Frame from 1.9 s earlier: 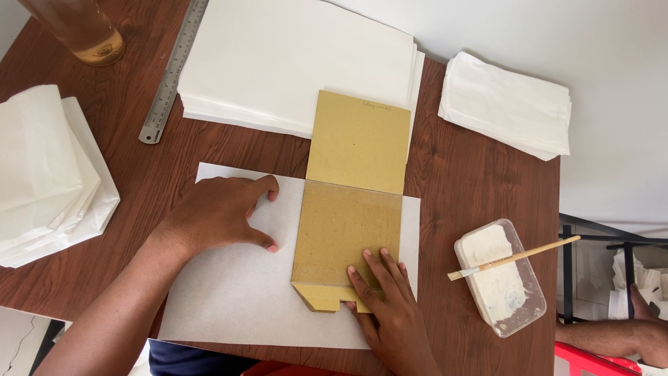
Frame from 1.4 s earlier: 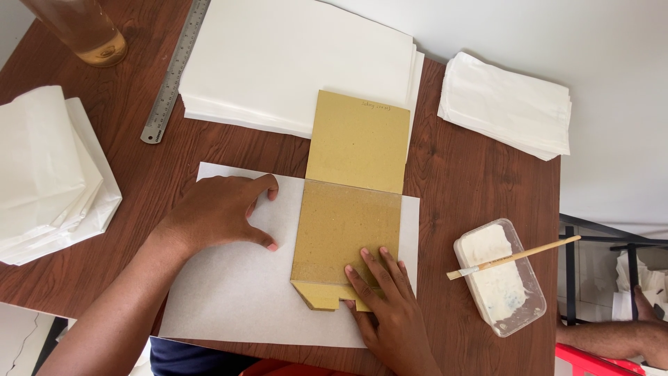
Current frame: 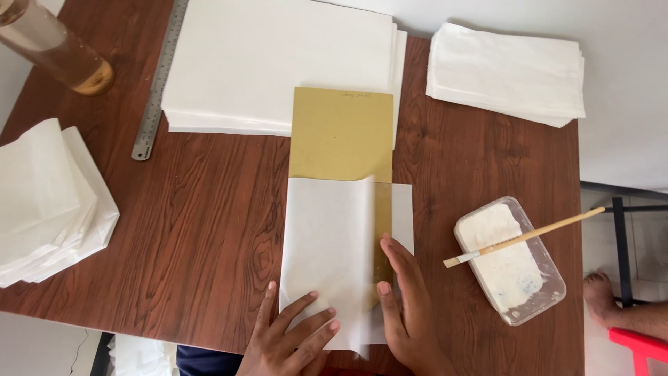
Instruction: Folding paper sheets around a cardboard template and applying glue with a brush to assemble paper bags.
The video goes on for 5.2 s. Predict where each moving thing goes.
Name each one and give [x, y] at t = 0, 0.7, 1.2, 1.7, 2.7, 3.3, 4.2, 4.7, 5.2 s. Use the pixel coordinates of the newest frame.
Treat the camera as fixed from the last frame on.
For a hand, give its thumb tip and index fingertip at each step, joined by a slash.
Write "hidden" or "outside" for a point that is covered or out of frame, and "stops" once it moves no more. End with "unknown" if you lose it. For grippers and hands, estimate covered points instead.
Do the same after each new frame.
left hand: [327, 336]/[335, 324] [318, 281]/[325, 237] [327, 290]/[333, 231] [330, 281]/[332, 230] [356, 227]/[368, 179] [355, 227]/[367, 180] [359, 264]/[354, 193] [360, 258]/[351, 187] [358, 248]/[352, 184]
right hand: [381, 284]/[381, 243] [363, 283]/[368, 249] [362, 295]/[375, 243] [360, 286]/[365, 246] [337, 309]/[316, 288] outside/[267, 345] [352, 273]/[358, 236] [353, 267]/[362, 218] [349, 250]/[361, 205]

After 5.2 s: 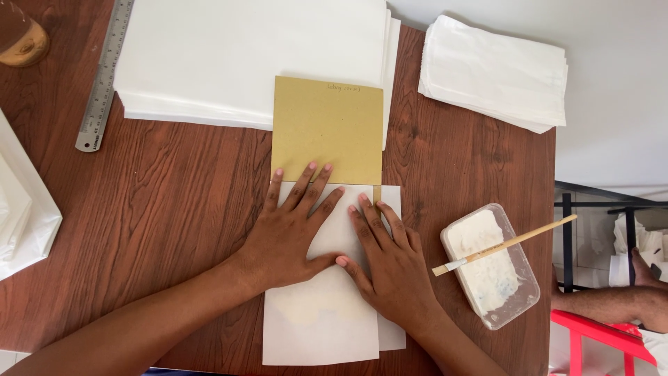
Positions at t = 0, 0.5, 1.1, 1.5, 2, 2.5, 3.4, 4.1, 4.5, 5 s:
white paper sheet: [328, 278] [324, 275] [323, 269] [324, 271] [322, 280] [308, 276] [321, 281] [324, 272] stops
left hand: [348, 255]/[342, 186] [336, 232]/[350, 193] [352, 285]/[359, 209] [347, 288]/[363, 220] [346, 272]/[365, 224] [344, 270]/[365, 221] [352, 276]/[368, 215] [339, 316]/[362, 212] [341, 314]/[362, 211] [344, 312]/[363, 212]
right hand: [338, 257]/[352, 208] [363, 234]/[370, 191] [382, 233]/[381, 205] [377, 234]/[373, 207] [374, 236]/[369, 207] [321, 316]/[314, 286] outside [369, 279]/[363, 249] [391, 254]/[384, 225] [422, 258]/[411, 232]

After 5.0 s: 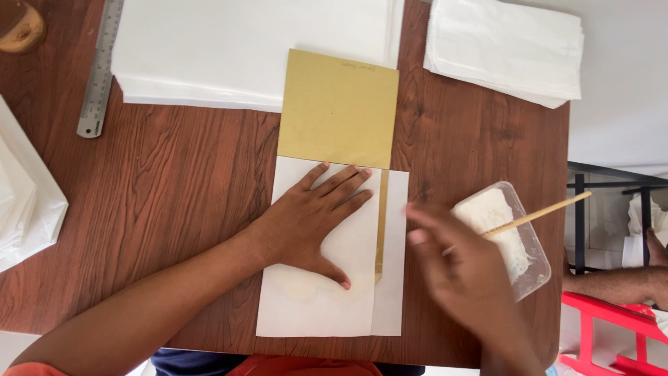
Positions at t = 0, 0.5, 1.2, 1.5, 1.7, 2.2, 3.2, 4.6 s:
white paper sheet: [330, 249] [337, 252] [350, 249] [351, 249] [353, 248] [355, 235] [354, 224] [345, 253]
wooden glue brush: [517, 222] [517, 222] [487, 215] [489, 215] [504, 215] [629, 204] outside [617, 242]
left hand: [350, 292]/[367, 192] [349, 289]/[374, 193] [354, 287]/[387, 196] [352, 290]/[385, 198] [350, 296]/[385, 198] [351, 238]/[367, 192] [344, 224]/[360, 190] [352, 295]/[374, 183]
right hand: [428, 236]/[417, 210] [654, 177]/[583, 195] [574, 186]/[542, 241] [552, 182]/[530, 222] [580, 179]/[557, 207] outside outside/[665, 236] outside/[654, 242]

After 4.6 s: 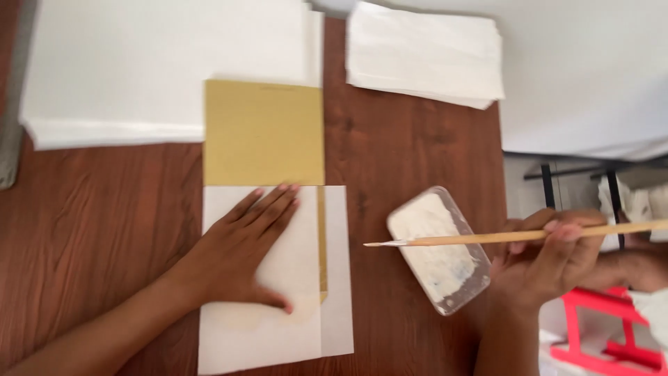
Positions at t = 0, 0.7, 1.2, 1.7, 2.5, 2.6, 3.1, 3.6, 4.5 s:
wooden glue brush: [517, 236] [370, 311] [413, 303] [419, 287] [403, 295] [393, 296] [438, 295] [401, 287] [427, 312]
right hand: [575, 228]/[557, 231] [396, 354]/[400, 329] [438, 305]/[444, 301] [431, 288]/[426, 278] [429, 318]/[428, 301] [406, 315]/[407, 297] [439, 293]/[431, 290] [414, 304]/[411, 285] [422, 306]/[414, 296]

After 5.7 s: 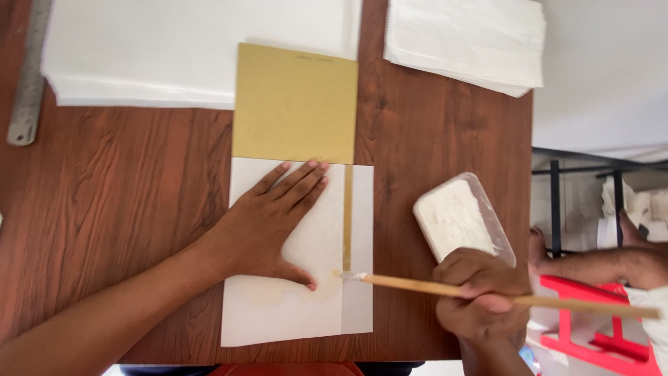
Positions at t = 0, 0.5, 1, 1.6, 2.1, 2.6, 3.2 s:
white paper sheet: [296, 251] [313, 237] [311, 223] [318, 228] [313, 230] [303, 255] [294, 255]
wooden glue brush: [496, 298] [656, 259] [628, 247] [608, 233] [623, 233] [579, 239] [406, 297]
left hand: [318, 294]/[326, 178] [312, 284]/[335, 177] [293, 203]/[320, 172] [320, 280]/[329, 175] [308, 284]/[327, 177] [315, 290]/[331, 179] [316, 295]/[322, 179]
right hand: [500, 299]/[470, 290] [665, 250]/[619, 250] [625, 237]/[587, 239] [607, 223]/[573, 227] [646, 224]/[597, 225] [613, 241]/[574, 236] [419, 324]/[417, 304]

